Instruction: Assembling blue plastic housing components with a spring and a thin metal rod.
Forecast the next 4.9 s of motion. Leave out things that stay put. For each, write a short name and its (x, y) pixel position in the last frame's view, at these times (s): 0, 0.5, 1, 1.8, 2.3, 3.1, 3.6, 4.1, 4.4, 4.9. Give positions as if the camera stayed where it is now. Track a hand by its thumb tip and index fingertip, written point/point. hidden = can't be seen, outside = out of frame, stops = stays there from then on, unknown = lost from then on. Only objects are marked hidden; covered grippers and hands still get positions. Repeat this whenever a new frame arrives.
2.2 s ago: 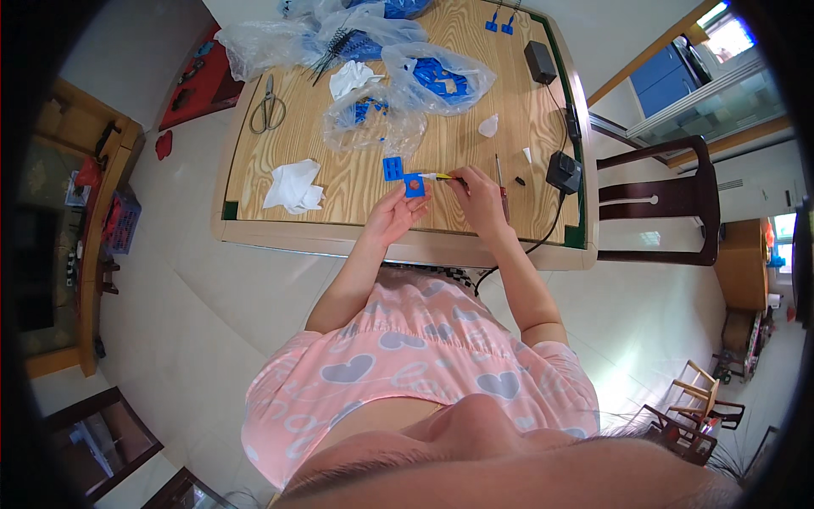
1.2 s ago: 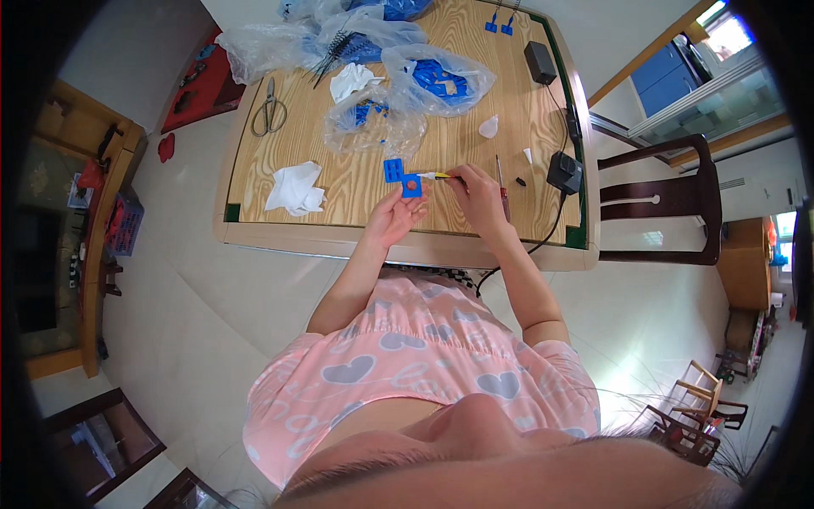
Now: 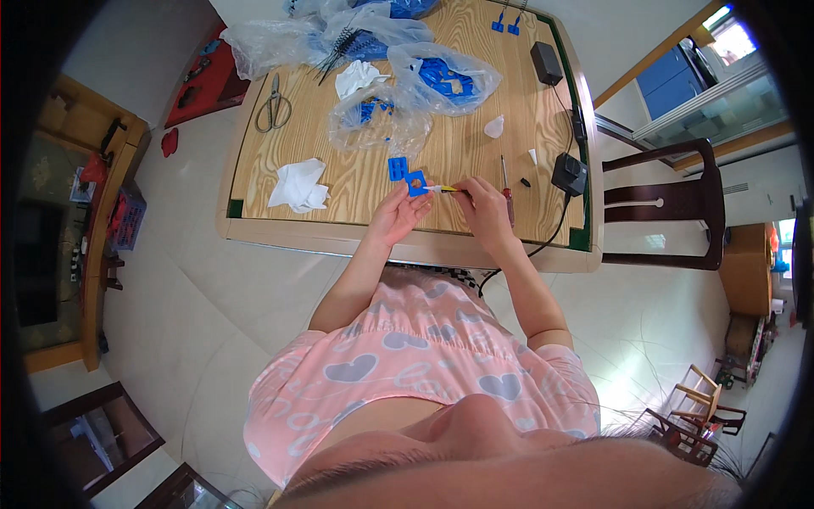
blue plastic cover with round hole: (416, 183) (416, 183) (417, 183) (415, 183) (417, 183) (415, 184) (417, 187) (419, 191) (431, 204) (457, 199)
yellow and black glue tube with white nozzle: hidden (447, 189) (436, 191) (439, 196) (437, 193) (441, 187) (463, 157) (454, 160) stops

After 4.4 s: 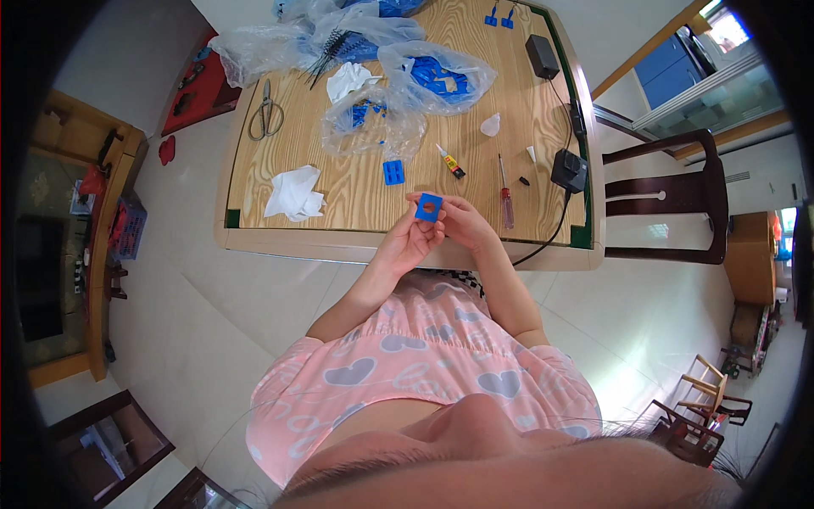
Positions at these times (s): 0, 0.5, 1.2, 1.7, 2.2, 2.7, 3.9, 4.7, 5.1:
blue plastic cover with round hole: (429, 207) (455, 201) (460, 191) (452, 188) (418, 192) stops
blue plastic slotted housing: (393, 172) (393, 172) (402, 175) (413, 183) (407, 190) stops
left hand: (407, 204)/(433, 205) (402, 185)/(394, 190) (403, 190)/(399, 172) (403, 194)/(405, 181) (409, 201)/(407, 184) stops
right hand: (441, 200)/(419, 197) (472, 202)/(445, 191) (476, 191)/(450, 183) (467, 182)/(448, 176) (412, 204)/(414, 182) (410, 205)/(411, 183) stops

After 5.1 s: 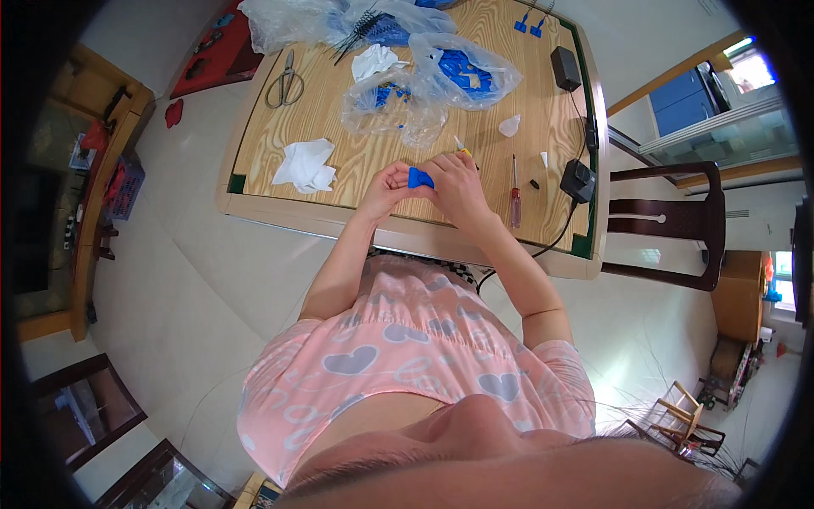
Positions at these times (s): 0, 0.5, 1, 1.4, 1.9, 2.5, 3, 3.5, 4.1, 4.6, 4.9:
blue plastic cover with round hole: (426, 179) (425, 179) (426, 179) (425, 180) (425, 180) (425, 180) (405, 173) (407, 176) (472, 146) (472, 128) (474, 129)
blue plastic slotted housing: (415, 178) (415, 178) (414, 178) (414, 178) (415, 179) (415, 179) (405, 176) (407, 179) (470, 148) (471, 130) (474, 131)
left hand: (417, 189)/(415, 173) (416, 189)/(414, 174) (416, 188)/(414, 174) (416, 189)/(414, 174) (416, 189)/(414, 175) (416, 189)/(414, 174) (401, 186)/(401, 164) (400, 188)/(402, 168) (366, 204)/(374, 192) (261, 431)/(285, 445) (288, 436)/(314, 445)
right hand: (417, 189)/(425, 173) (417, 191)/(423, 172) (415, 191)/(424, 172) (415, 192)/(425, 172) (416, 192)/(424, 174) (417, 191)/(425, 174) (417, 198)/(428, 158) (415, 196)/(425, 162) (463, 162)/(479, 150) (469, 141)/(488, 132) (474, 169)/(486, 162)

